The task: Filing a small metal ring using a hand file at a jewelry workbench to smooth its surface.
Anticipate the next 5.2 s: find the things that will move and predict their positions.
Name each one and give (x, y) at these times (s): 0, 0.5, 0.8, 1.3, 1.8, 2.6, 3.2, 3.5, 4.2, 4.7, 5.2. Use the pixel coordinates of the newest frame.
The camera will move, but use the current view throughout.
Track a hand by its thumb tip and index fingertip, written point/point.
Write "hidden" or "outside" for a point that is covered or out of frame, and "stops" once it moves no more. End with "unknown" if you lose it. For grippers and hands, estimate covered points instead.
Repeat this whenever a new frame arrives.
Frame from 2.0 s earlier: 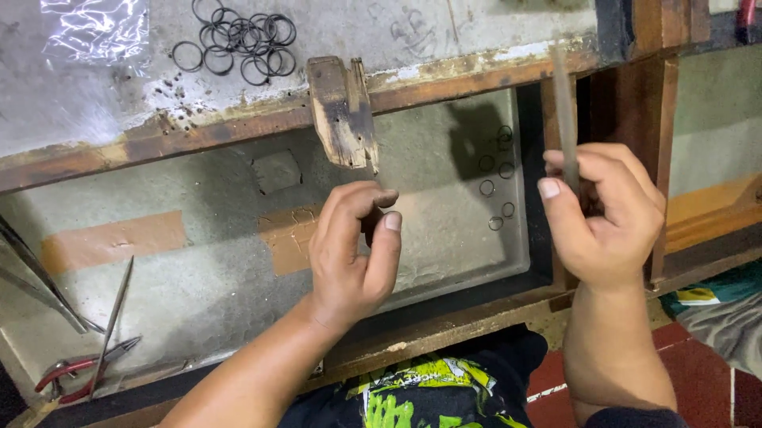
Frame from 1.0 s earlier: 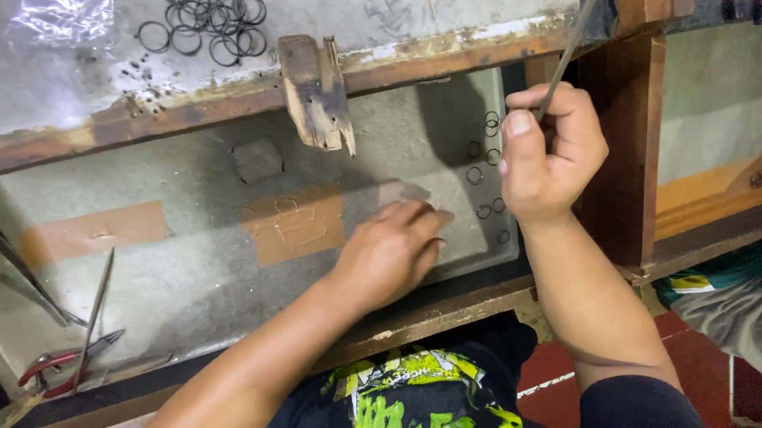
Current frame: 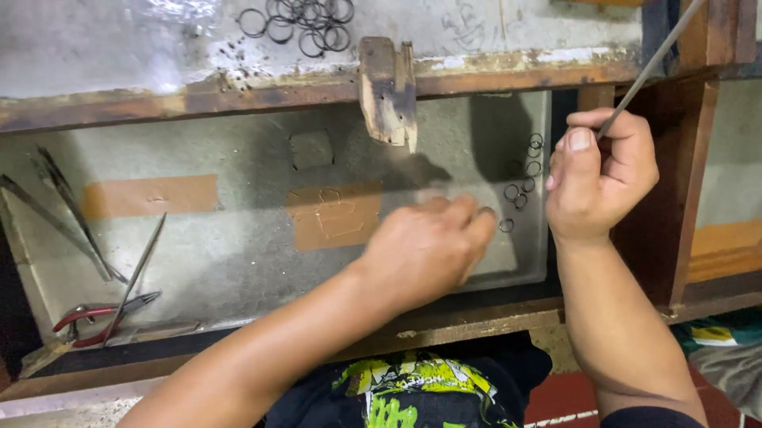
flat metal hand file: (649, 68) (605, 73) (601, 66) (504, 89) (448, 163) (440, 189) (443, 210) (447, 217) (422, 233) (431, 224) (435, 190)
small dark metal ring: hidden hidden hidden (398, 167) (427, 202) (429, 217) (431, 223) (430, 230) hidden hidden (436, 209)
left hand: (478, 232)/(471, 229) (304, 3)/outside outside (389, 168)/(392, 155) (419, 205)/(426, 199) (415, 214)/(419, 216) (420, 216)/(427, 213) (421, 224)/(434, 218) (424, 225)/(419, 230) (421, 217)/(420, 233) (419, 218)/(424, 194)
right hand: (585, 130)/(575, 125) (554, 141)/(550, 136) (553, 138)/(548, 133) (479, 174)/(475, 164) (435, 206)/(443, 201) (427, 219)/(438, 217) (432, 226)/(442, 220) (435, 225)/(448, 222) (434, 233)/(442, 227) (432, 229)/(442, 223) (430, 212)/(441, 216)

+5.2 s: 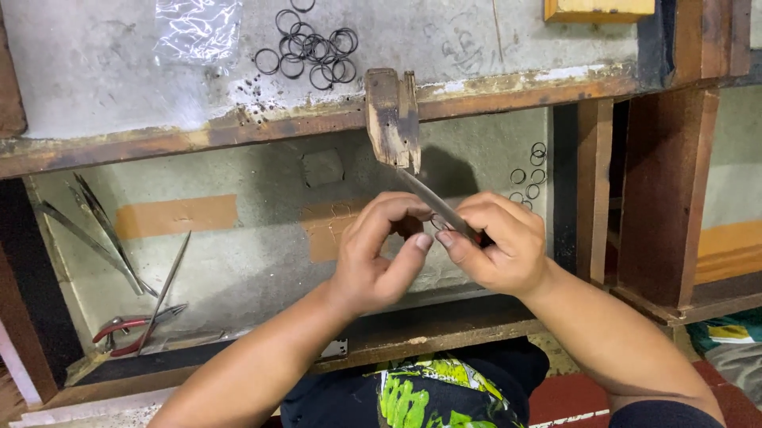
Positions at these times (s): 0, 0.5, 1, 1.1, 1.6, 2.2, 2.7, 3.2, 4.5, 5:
flat metal hand file: (438, 204) (447, 181) (451, 189) (451, 195) (450, 214) (455, 221) (449, 213) (440, 196) (432, 167) (424, 148)
small dark metal ring: (439, 222) (435, 207) (414, 179) (413, 180) (422, 181) stops
left hand: (423, 232)/(427, 209) (424, 206)/(433, 206) (414, 179)/(421, 193) (413, 179)/(420, 195) (408, 183)/(409, 207) (410, 181)/(421, 204) stops
right hand: (434, 225)/(444, 228) (441, 212)/(443, 208) (491, 246)/(477, 217) (487, 251)/(473, 224) (473, 266)/(477, 237) (477, 277)/(481, 249) (476, 266)/(477, 238) (463, 249)/(462, 221) (458, 229)/(455, 200) (455, 218)/(448, 187)

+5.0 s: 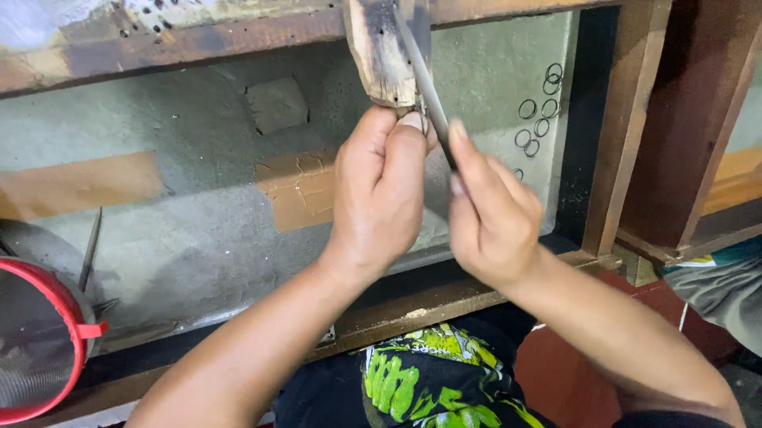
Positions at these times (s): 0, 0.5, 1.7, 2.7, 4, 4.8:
flat metal hand file: (423, 77) (415, 63) (440, 129) (455, 123) (434, 114) (452, 148)
right hand: (462, 174)/(459, 135) (455, 157)/(453, 116) (472, 197)/(471, 163) (484, 197)/(491, 164) (477, 193)/(474, 163) (503, 212)/(496, 198)

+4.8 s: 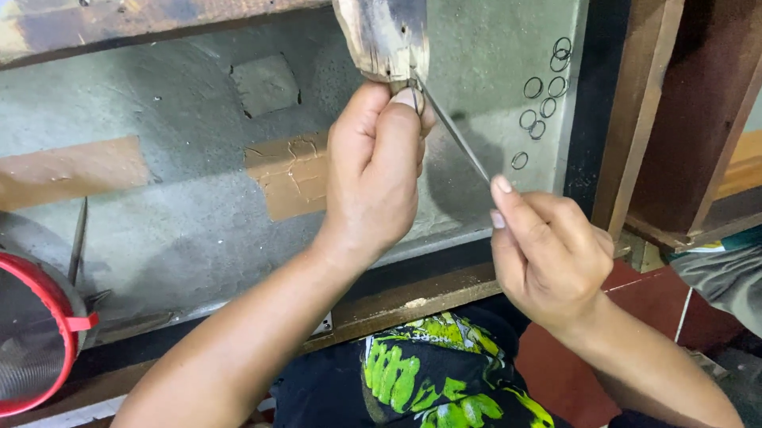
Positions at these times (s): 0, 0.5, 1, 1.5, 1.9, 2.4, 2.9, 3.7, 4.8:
flat metal hand file: (454, 131) (425, 87) (409, 60) (417, 61) (405, 48) (400, 43) (402, 49) (423, 77) (413, 62)
left hand: (407, 102)/(421, 135) (409, 98)/(431, 120) (406, 101)/(422, 129) (406, 98)/(425, 113) (407, 98)/(421, 122) stops
right hand: (508, 199)/(500, 183) (489, 175)/(477, 150) (485, 147)/(466, 129) (479, 137)/(467, 119) (469, 106)/(447, 83) (461, 100)/(440, 70) (461, 104)/(443, 76) (482, 152)/(477, 131) (467, 118)/(453, 98)

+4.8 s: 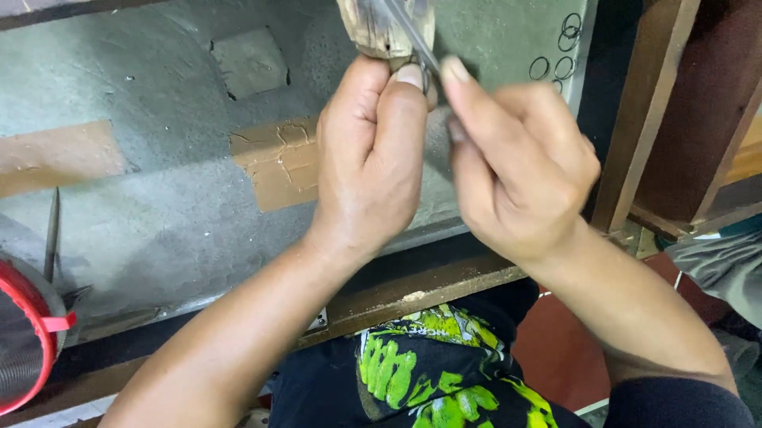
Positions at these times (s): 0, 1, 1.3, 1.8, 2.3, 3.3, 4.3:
flat metal hand file: (412, 36) (491, 96) (467, 116) (461, 116) (459, 62) (418, 21) (437, 39)
left hand: (406, 76)/(420, 101) (409, 71)/(413, 117) (407, 74)/(419, 111) (409, 78)/(423, 114) (410, 77)/(412, 117) (410, 78)/(419, 103) (409, 70)/(405, 110)
right hand: (470, 100)/(456, 77) (515, 188)/(536, 152) (507, 198)/(514, 170) (504, 195)/(505, 173) (490, 146)/(503, 120) (467, 94)/(459, 50) (470, 117)/(478, 74)

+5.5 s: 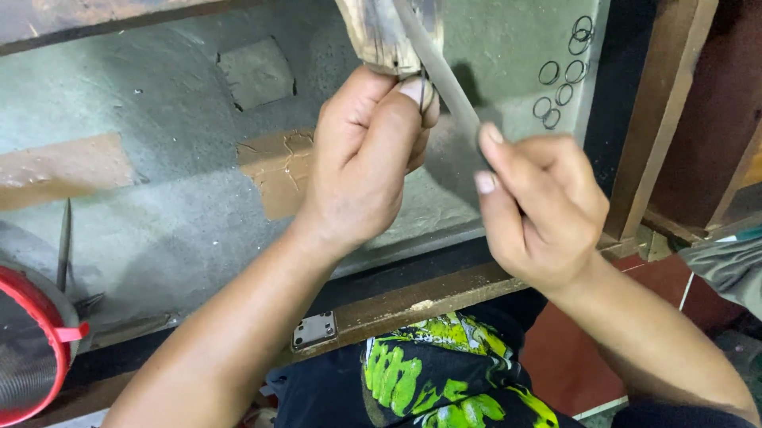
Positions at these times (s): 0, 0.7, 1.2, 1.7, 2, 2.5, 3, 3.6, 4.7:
flat metal hand file: (438, 71) (517, 101) (471, 126) (426, 45) (445, 85) (433, 62) (494, 71) (534, 90) (643, 218)
small dark metal ring: (425, 94) (421, 94) (421, 93) (426, 94) (425, 93) (423, 91) (422, 91) (436, 133) (481, 263)
left hand: (414, 93)/(423, 126) (415, 91)/(424, 124) (420, 87)/(424, 132) (419, 91)/(417, 127) (416, 91)/(421, 127) (417, 87)/(421, 131) (419, 87)/(415, 135) (428, 135)/(440, 146) (478, 262)/(489, 230)
right hand: (488, 164)/(494, 136) (535, 201)/(552, 158) (506, 206)/(514, 176) (474, 120)/(473, 102) (490, 176)/(491, 152) (483, 160)/(483, 132) (518, 162)/(533, 120) (518, 205)/(514, 163) (485, 281)/(492, 269)

